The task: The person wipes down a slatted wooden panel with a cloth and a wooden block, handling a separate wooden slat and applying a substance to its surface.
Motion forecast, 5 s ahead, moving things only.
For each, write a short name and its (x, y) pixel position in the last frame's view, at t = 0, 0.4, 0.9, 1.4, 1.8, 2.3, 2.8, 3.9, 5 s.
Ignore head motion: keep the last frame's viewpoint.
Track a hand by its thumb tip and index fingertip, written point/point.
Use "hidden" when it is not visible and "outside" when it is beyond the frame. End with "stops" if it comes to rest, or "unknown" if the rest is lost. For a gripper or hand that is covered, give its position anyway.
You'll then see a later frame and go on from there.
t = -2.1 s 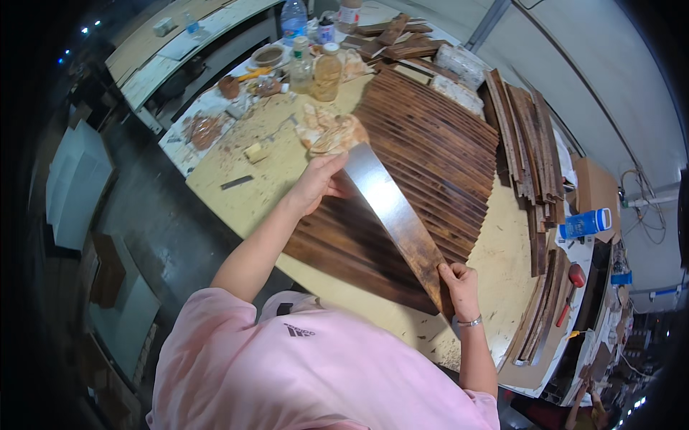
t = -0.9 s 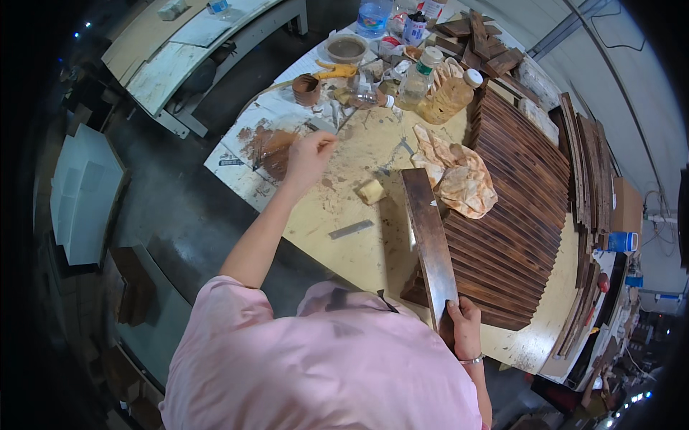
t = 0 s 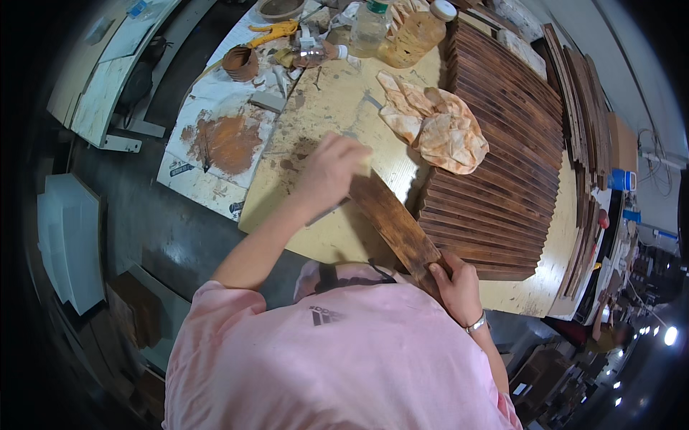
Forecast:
dark stained wooden slat: (396, 224) (395, 221) (438, 205) (375, 147) (383, 188) (439, 220) (452, 219) (448, 219) (444, 220)
small yellow sponge block: (364, 163) (357, 153) (382, 217) (330, 198) (355, 198) (433, 250) (468, 274) (456, 272) hidden
left hand: (350, 163)/(366, 152) (348, 150)/(366, 138) (367, 217)/(389, 204) (327, 199)/(330, 187) (362, 189)/(366, 181) (414, 245)/(414, 217) (447, 266)/(464, 251) (443, 260)/(451, 253) (438, 268)/(449, 260)
right hand: (432, 266)/(438, 262) (432, 263)/(439, 252) (467, 194)/(477, 189) (411, 215)/(407, 206) (390, 273)/(403, 259) (474, 275)/(461, 261) (492, 263)/(474, 256) (481, 265)/(474, 264) (478, 266)/(472, 264)

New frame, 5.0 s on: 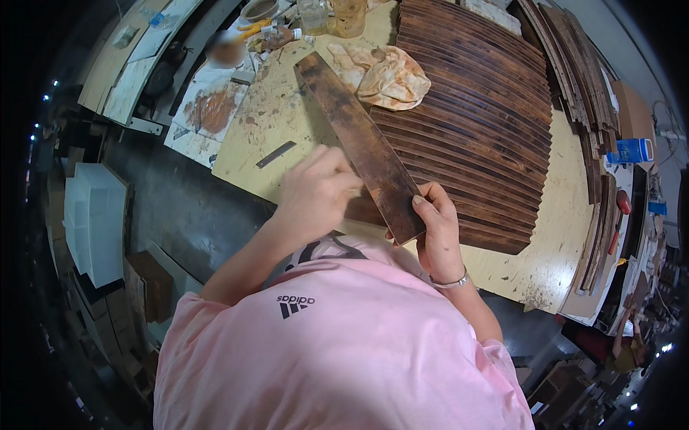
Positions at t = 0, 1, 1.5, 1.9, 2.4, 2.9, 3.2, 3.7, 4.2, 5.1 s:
dark stained wooden slat: (363, 140) (351, 118) (366, 154) (360, 144) (362, 140) (442, 107) (443, 110) (485, 82) (486, 87) (502, 144)
small yellow sponge block: hidden hidden (314, 75) (254, 112) (255, 115) stops
left hand: (357, 190)/(366, 179) (405, 171)/(411, 162) (321, 82)/(319, 69) (259, 115)/(254, 104) (276, 107)/(275, 100) (395, 153)/(402, 156) (414, 173)/(420, 171) (412, 182)/(417, 186) (411, 192)/(413, 192) (563, 305)/(579, 289)
right hand: (415, 195)/(410, 197) (397, 217)/(406, 199) (407, 223)/(411, 208) (423, 203)/(419, 211) (411, 185)/(400, 206) (455, 193)/(446, 216) (449, 186)/(434, 207) (469, 158)/(459, 180) (470, 164)/(458, 183) (470, 221)/(454, 231)

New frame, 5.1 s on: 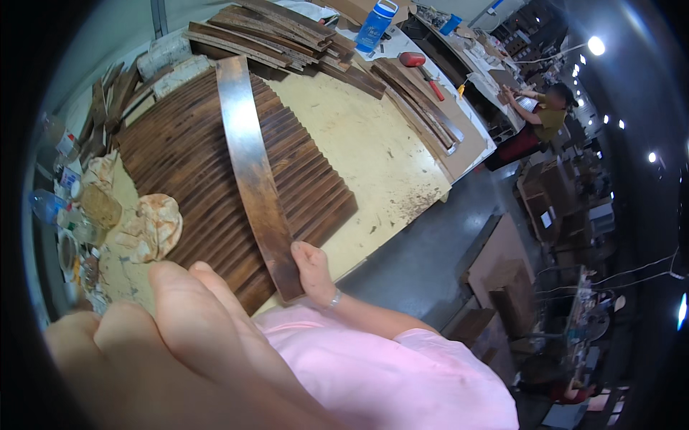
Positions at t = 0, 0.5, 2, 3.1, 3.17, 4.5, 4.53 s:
dark stained wooden slat: (252, 172) (256, 184) (230, 201) (283, 195) (290, 195) (404, 109) (403, 108)
left hand: (247, 338)/(243, 317) (293, 330)/(307, 309) (260, 399)/(305, 387) (228, 279)/(229, 253) (241, 269)/(241, 245) (300, 218)/(300, 217) (300, 218)/(300, 217)
right hand: (292, 244)/(295, 259) (297, 258)/(298, 272) (282, 266)/(288, 282) (315, 268)/(317, 282) (320, 268)/(322, 282) (425, 138)/(428, 147) (427, 135)/(429, 144)

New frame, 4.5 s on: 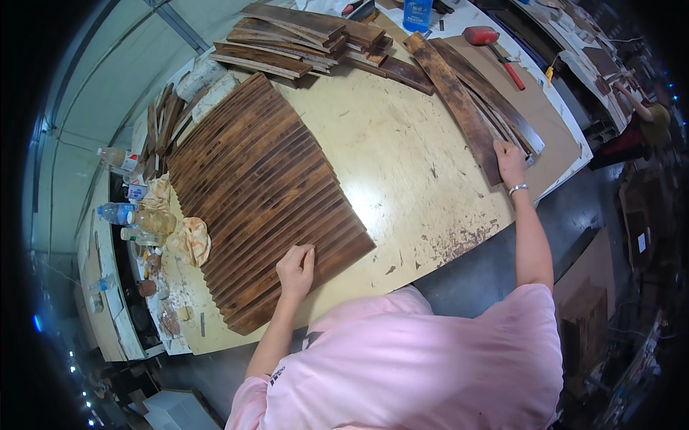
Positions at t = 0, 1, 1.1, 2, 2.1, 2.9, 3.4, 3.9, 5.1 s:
stained white and orange cloth: (191, 240) (191, 240) (191, 240) (191, 240) (191, 240) (204, 229) (169, 246) (173, 256) (173, 256)
left hand: (311, 249)/(312, 248) (315, 253)/(315, 253) (316, 252)/(316, 252) (234, 322)/(220, 322) (234, 315)/(222, 316) (208, 232)/(196, 227) (176, 255)/(162, 246) (212, 255)/(200, 245) (240, 307)/(231, 298)
right hand: (493, 142)/(498, 153) (494, 127)/(503, 130) (497, 125)/(504, 126) (363, 252)/(363, 205) (358, 250)/(360, 202) (328, 287)/(333, 274) (330, 284)/(336, 276) (352, 265)/(354, 254) (366, 205)/(371, 185)

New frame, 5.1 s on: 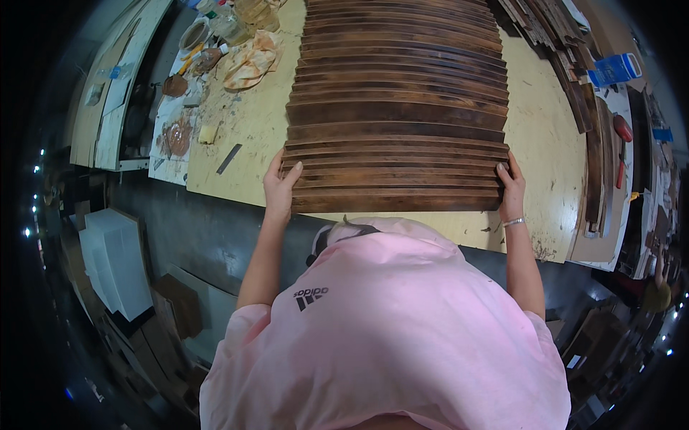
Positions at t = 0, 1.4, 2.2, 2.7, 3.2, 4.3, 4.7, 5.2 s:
small yellow sponge block: (208, 133) (208, 133) (208, 133) (208, 133) (208, 133) (210, 132) (259, 126) (281, 151)
bunch of dark wooden slats: (395, 176) (397, 170) (393, 167) (397, 166) (391, 165) (386, 158) stops
left hand: (301, 164)/(290, 147) (302, 139)/(303, 150) (282, 130)/(292, 135) (301, 157)/(300, 140) (303, 173)/(284, 134) (215, 132)/(201, 126) (264, 132)/(256, 117) (285, 155)/(293, 141)
right hand: (499, 164)/(506, 150) (507, 156)/(508, 175) (507, 152)/(509, 173) (512, 161)/(506, 162) (509, 160)/(514, 146) (397, 136)/(416, 98) (395, 133)/(419, 96) (392, 131)/(416, 95)

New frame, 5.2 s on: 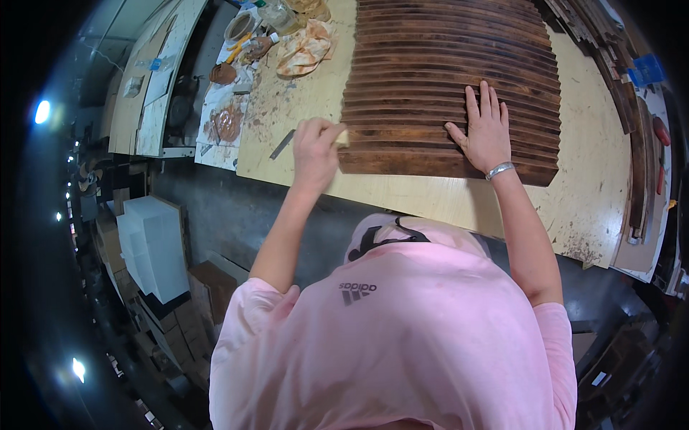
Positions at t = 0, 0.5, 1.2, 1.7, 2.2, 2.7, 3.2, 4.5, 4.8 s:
small yellow sponge block: (340, 137) (356, 128) (331, 88) (339, 72) (334, 66) (249, 106) (244, 116) stops
stained white and orange cloth: (306, 49) (306, 49) (306, 49) (306, 49) (306, 49) (306, 49) (314, 46) (410, 93) (394, 92)
left hand: (342, 142)/(351, 128) (345, 134)/(358, 125) (332, 89)/(341, 79) (345, 75)/(351, 67) (334, 75)/(340, 63) (250, 112)/(247, 99) (322, 57)/(308, 46) (393, 109)/(411, 99) (388, 111)/(396, 99)

